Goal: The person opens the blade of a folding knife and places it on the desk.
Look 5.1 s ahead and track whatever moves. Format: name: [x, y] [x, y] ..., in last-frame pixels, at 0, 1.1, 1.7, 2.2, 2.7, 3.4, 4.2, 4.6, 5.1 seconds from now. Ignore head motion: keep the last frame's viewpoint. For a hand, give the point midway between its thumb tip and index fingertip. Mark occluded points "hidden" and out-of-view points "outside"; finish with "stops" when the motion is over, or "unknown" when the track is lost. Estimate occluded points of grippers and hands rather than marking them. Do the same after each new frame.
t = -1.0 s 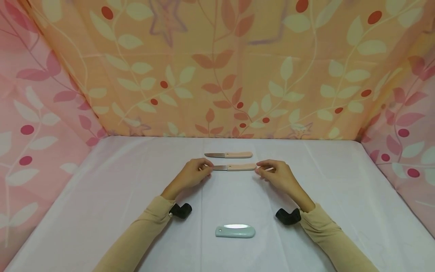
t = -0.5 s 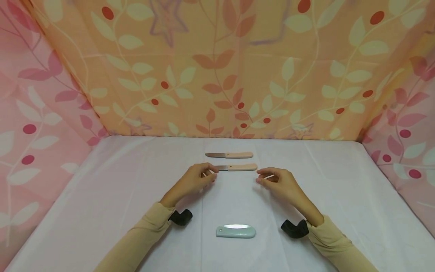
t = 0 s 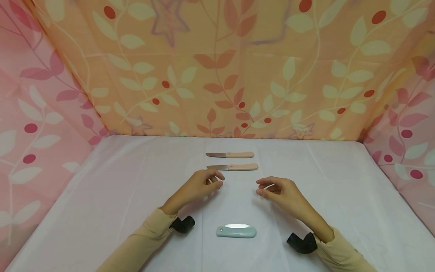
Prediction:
mint green folding knife: [237, 231] [237, 231] [237, 231] [236, 231] [236, 226] [237, 219] [238, 218] [236, 223] [235, 220]
left hand: [222, 184] [230, 205] [232, 220] [232, 231] [233, 227] [233, 217] [237, 218] [237, 221] [236, 216]
right hand: [257, 189] [251, 211] [249, 229] [250, 233] [250, 225] [249, 215] stops

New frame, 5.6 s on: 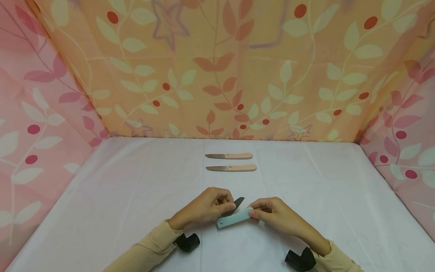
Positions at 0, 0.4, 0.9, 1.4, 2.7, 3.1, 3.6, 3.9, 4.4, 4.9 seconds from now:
mint green folding knife: [233, 218] [234, 216] [236, 212] [238, 211] [240, 221] [240, 221] [242, 216] [243, 211] [247, 202] [249, 194]
left hand: [233, 210] [232, 206] [229, 200] [228, 199] [227, 212] [228, 210] [228, 205] [227, 202] [223, 198] [224, 197]
right hand: [248, 213] [250, 210] [253, 207] [256, 204] [251, 212] [251, 212] [254, 207] [256, 203] [261, 194] [266, 187]

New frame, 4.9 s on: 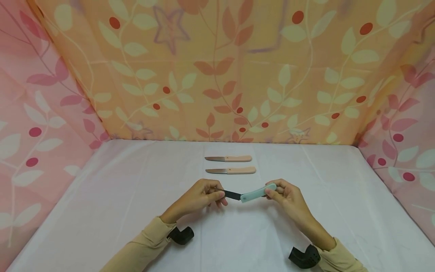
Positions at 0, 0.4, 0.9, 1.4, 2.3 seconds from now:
mint green folding knife: [249, 196] [252, 190] [251, 188] [247, 189] [236, 185]
left hand: [224, 199] [226, 197] [225, 197] [218, 191] [210, 186]
right hand: [265, 189] [270, 184] [270, 183] [264, 188] [255, 184]

